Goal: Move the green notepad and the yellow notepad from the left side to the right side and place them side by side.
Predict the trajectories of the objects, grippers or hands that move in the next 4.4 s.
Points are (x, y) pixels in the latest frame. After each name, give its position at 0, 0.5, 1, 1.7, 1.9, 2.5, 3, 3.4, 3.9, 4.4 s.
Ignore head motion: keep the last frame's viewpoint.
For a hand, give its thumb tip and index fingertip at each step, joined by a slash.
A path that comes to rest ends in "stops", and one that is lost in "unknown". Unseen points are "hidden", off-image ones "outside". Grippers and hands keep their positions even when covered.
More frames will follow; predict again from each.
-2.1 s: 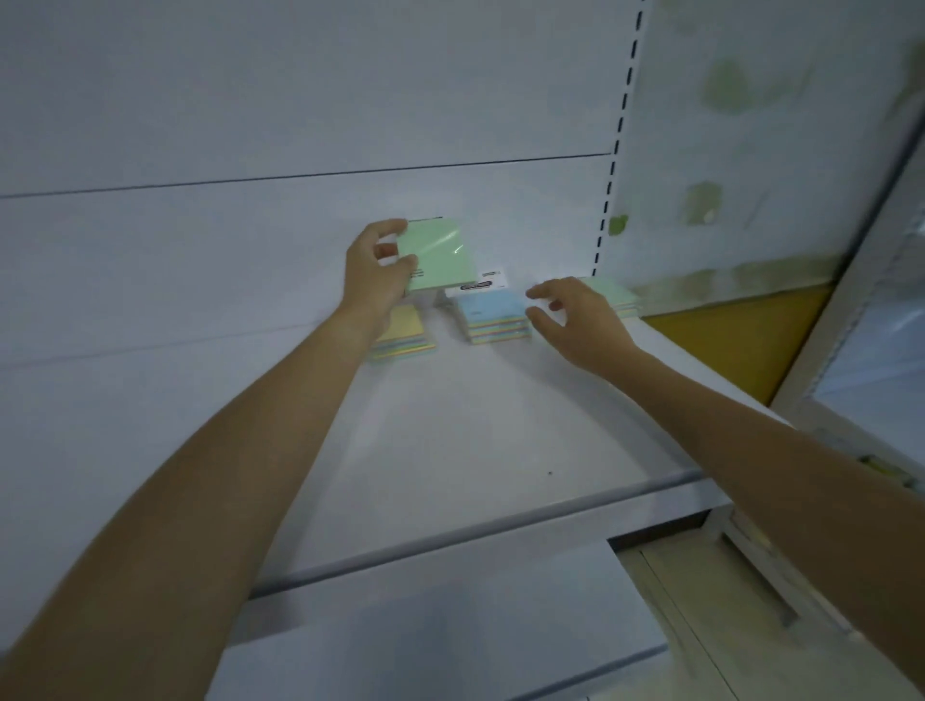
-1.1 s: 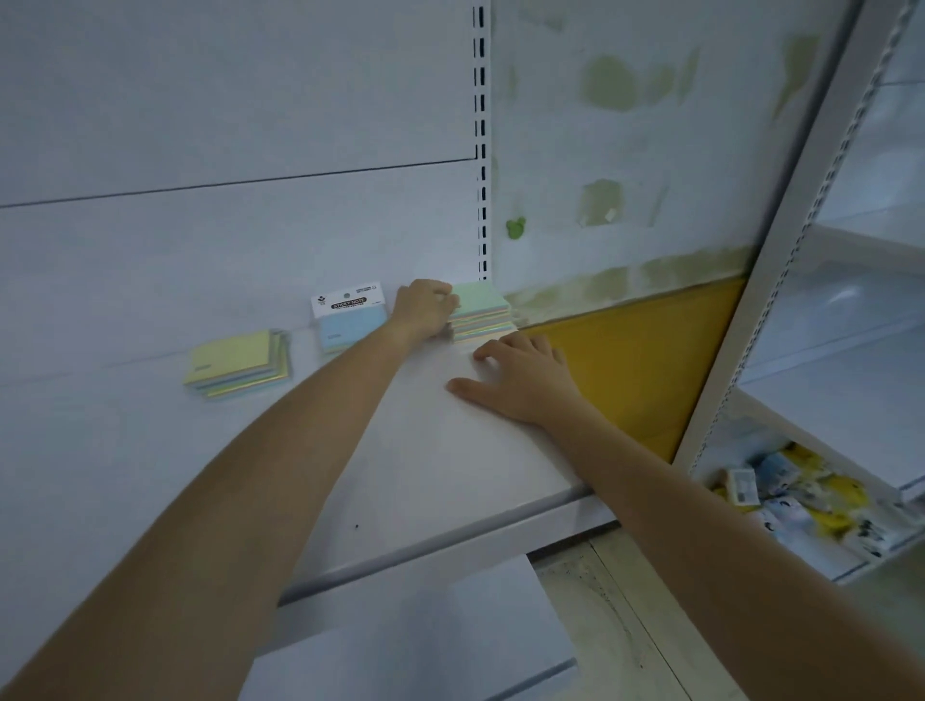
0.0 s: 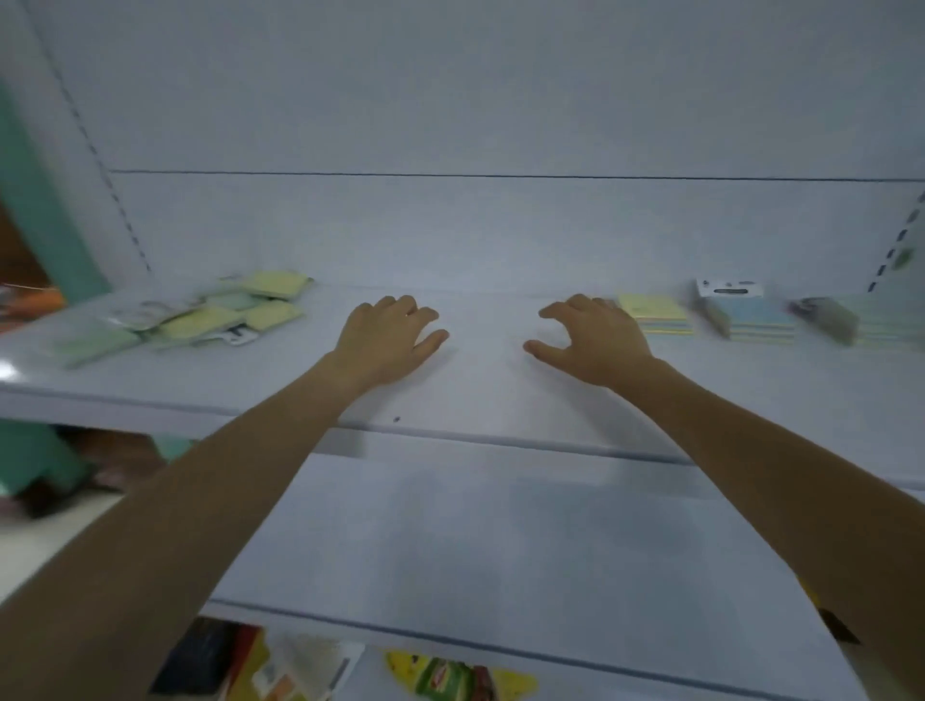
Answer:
green notepad: (149, 314) (142, 303) (137, 296) (97, 248) (122, 284) (156, 266) (263, 253) (487, 289) (586, 271) (582, 251)
yellow notepad: (275, 283) (275, 283) (269, 281) (291, 282) (293, 280) (291, 266) (403, 288) (634, 341) (704, 320) (648, 296)
left hand: (442, 329)/(436, 306) (173, 315)/(174, 298) (158, 305)/(159, 284) (148, 264)/(155, 252) (151, 276)/(162, 272) (167, 277)/(187, 249) (263, 266)/(280, 227) (467, 303)/(484, 257) (560, 286)/(567, 243) (560, 265)/(563, 228)
right hand: (526, 343)/(540, 312) (274, 320)/(290, 298) (239, 293)/(262, 273) (257, 281)/(296, 259) (259, 282)/(295, 251) (284, 264)/(279, 236) (394, 298)/(397, 259) (657, 359)/(660, 308) (745, 331)/(746, 288) (691, 294)/(688, 267)

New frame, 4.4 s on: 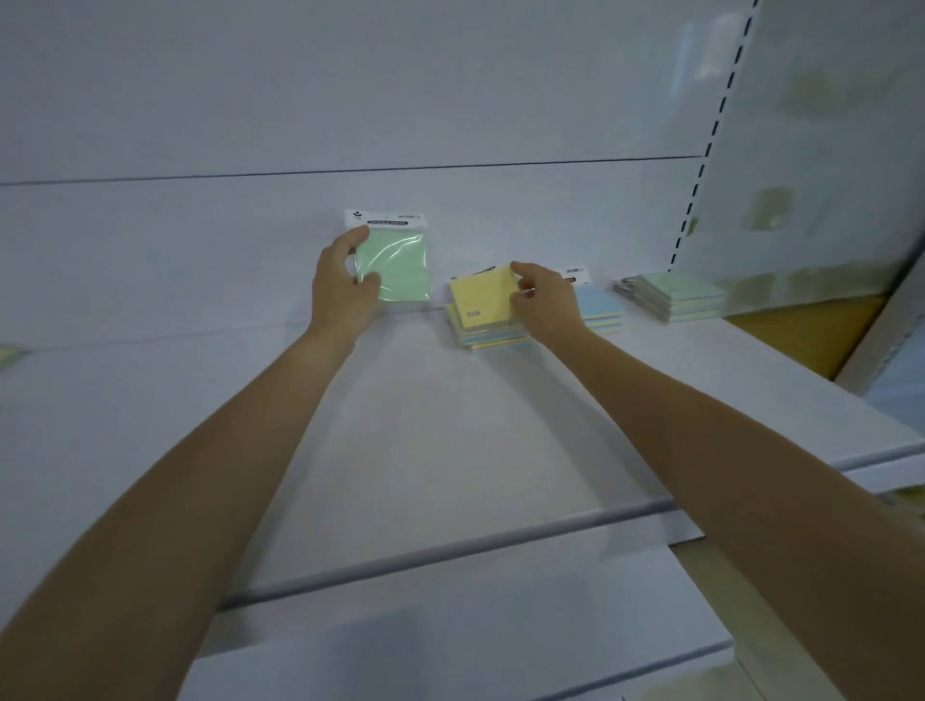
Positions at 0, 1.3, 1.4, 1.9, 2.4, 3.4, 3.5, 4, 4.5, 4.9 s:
green notepad: (392, 263) (694, 274) (698, 277) (685, 278) stops
left hand: (370, 284)/(366, 235) (688, 279)/(672, 272) (686, 279)/(681, 281) (687, 262)/(667, 276) (636, 299)/(577, 276) outside outside outside outside outside
right hand: (521, 296)/(515, 264) (705, 356)/(710, 337) (704, 356)/(711, 339) (704, 353)/(711, 336) (674, 337)/(680, 307) outside outside outside outside outside

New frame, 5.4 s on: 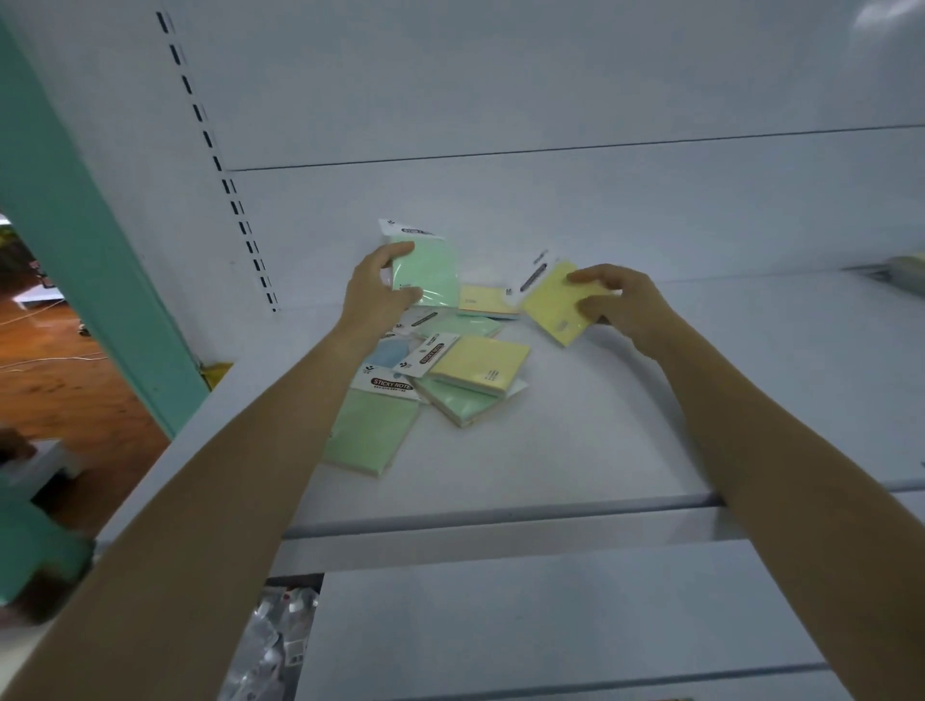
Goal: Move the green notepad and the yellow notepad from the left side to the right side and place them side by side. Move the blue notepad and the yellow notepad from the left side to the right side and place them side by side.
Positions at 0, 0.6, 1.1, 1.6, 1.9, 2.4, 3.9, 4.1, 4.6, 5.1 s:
green notepad: (426, 270) (655, 248) outside (896, 201) (880, 197) outside outside stops
yellow notepad: (564, 301) (820, 257) outside outside outside outside stops
left hand: (419, 296)/(414, 249) (664, 275)/(653, 221) outside (918, 224)/(900, 177) (900, 220)/(886, 173) outside outside outside (838, 337)/(775, 303) (448, 394)/(409, 367)
right hand: (586, 309)/(569, 278) (827, 280)/(831, 230) outside outside outside outside outside outside outside/(871, 316) (570, 358)/(543, 322)

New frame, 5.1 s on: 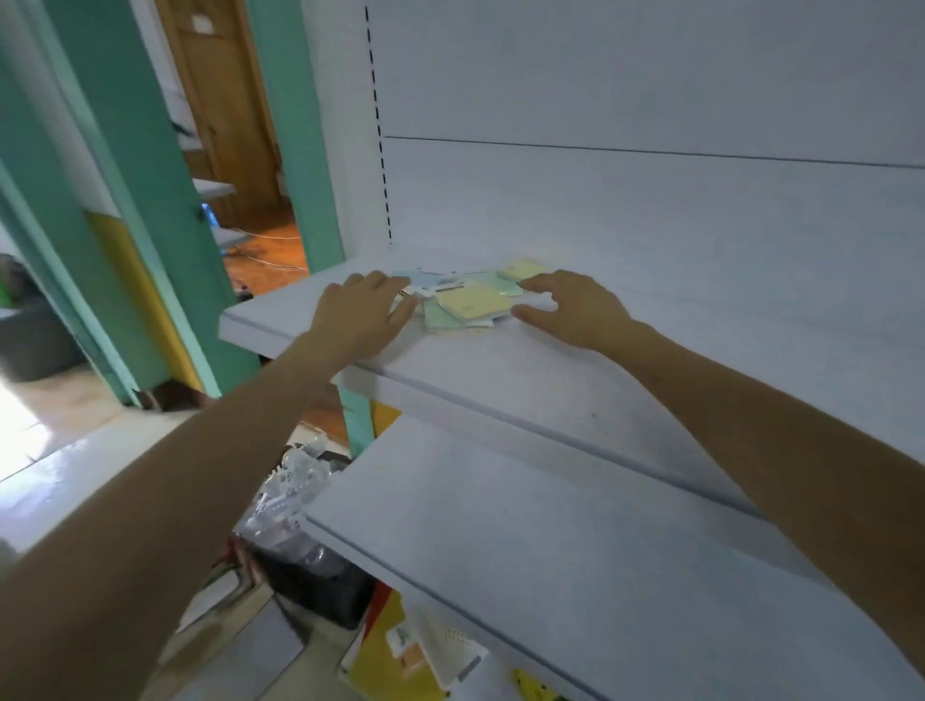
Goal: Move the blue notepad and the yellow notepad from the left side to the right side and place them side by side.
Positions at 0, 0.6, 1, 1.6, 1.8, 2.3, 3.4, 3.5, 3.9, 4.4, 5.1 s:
yellow notepad: (476, 301) (472, 293) (490, 279) (498, 262) (556, 262) outside outside outside outside stops
blue notepad: (419, 279) (423, 275) (430, 274) (432, 226) (472, 221) (812, 302) outside outside outside outside outside
left hand: (411, 297)/(404, 278) (418, 278)/(416, 255) (415, 259)/(426, 233) (404, 235)/(427, 204) (438, 230)/(465, 197) (747, 315)/(795, 261) outside outside outside outside outside
right hand: (513, 307)/(521, 282) (458, 290)/(470, 273) (504, 274)/(503, 256) (516, 283)/(520, 239) (579, 286)/(586, 236) outside outside outside outside outside outside

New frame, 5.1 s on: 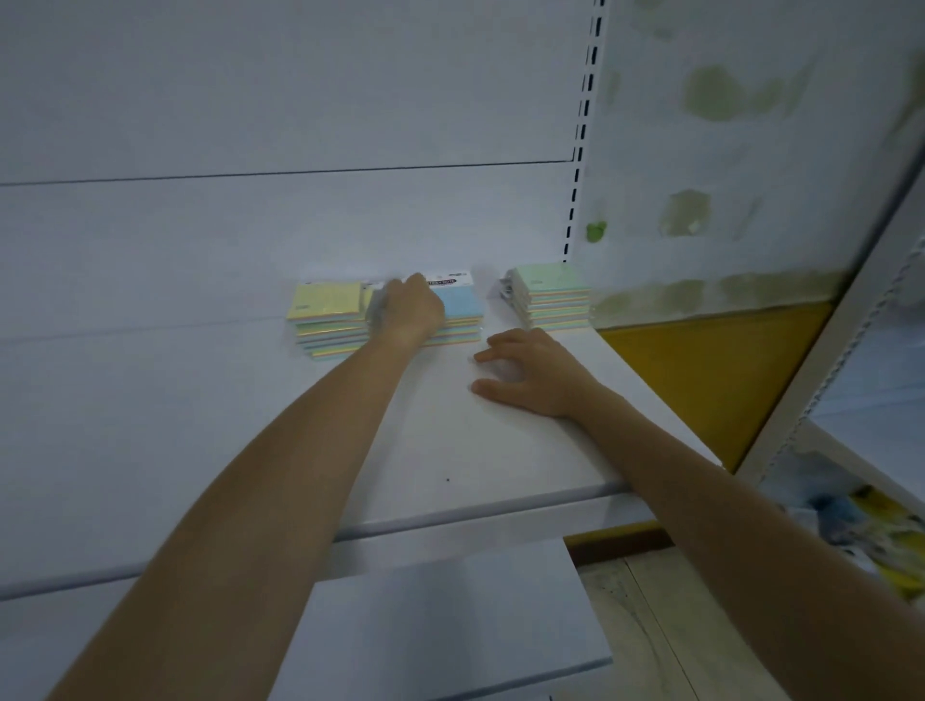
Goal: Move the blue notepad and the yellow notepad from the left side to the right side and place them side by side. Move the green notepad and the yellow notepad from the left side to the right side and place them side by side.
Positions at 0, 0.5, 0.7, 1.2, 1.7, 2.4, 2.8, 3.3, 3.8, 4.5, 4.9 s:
green notepad: outside outside outside outside outside outside outside outside outside (153, 301) (195, 262)
yellow notepad: outside outside outside outside outside outside outside outside (23, 379) (295, 303) (319, 282)
left hand: (423, 295)/(417, 285) (374, 278)/(375, 247) (224, 310)/(226, 276) outside outside outside outside outside outside (120, 322)/(138, 261) (171, 281)/(178, 230)
right hand: (472, 386)/(472, 356) (451, 374)/(460, 349) (313, 361)/(337, 329) outside outside outside outside outside (20, 414)/(31, 320) (320, 328)/(332, 265) (345, 291)/(349, 272)

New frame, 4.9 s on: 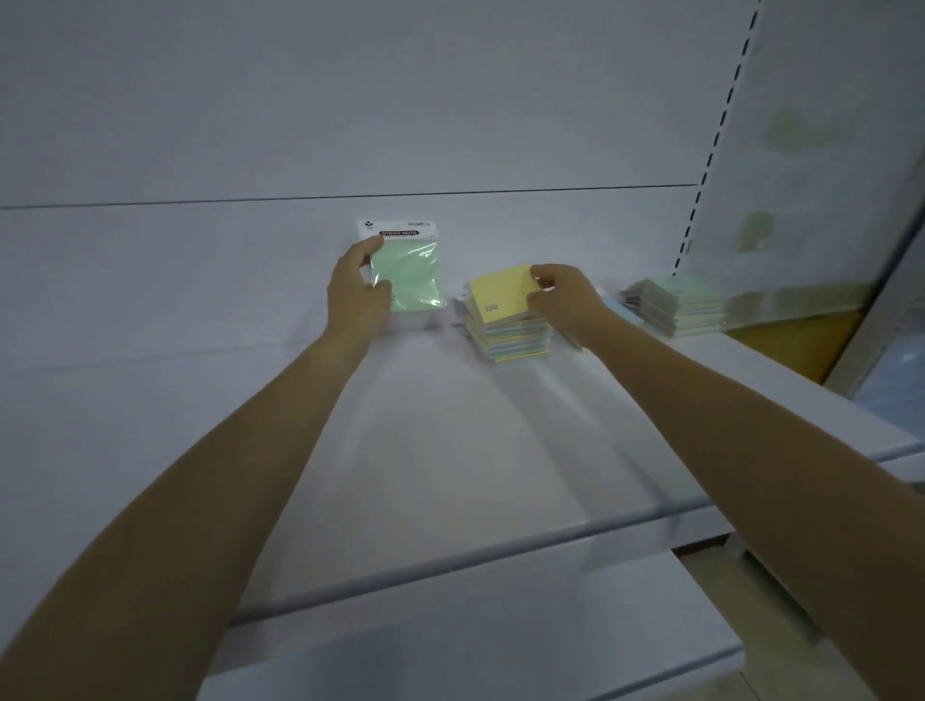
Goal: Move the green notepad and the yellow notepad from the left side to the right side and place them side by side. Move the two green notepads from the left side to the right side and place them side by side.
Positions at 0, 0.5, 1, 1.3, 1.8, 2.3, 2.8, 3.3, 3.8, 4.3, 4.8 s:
green notepad: (406, 273) (445, 259) (616, 246) (688, 260) (708, 281) (706, 281) (706, 281) hidden hidden hidden hidden
left hand: (379, 291)/(380, 245) (416, 276)/(415, 229) (585, 259)/(584, 218) (666, 269)/(655, 237) (673, 285)/(682, 283) (674, 284)/(653, 272) (486, 378)/(446, 348) outside outside outside outside
right hand: (539, 299)/(529, 283) (540, 288)/(542, 272) (667, 365)/(665, 333) (696, 366)/(690, 343) (693, 365)/(691, 354) (696, 363)/(699, 334) (525, 381)/(516, 332) outside outside outside outside

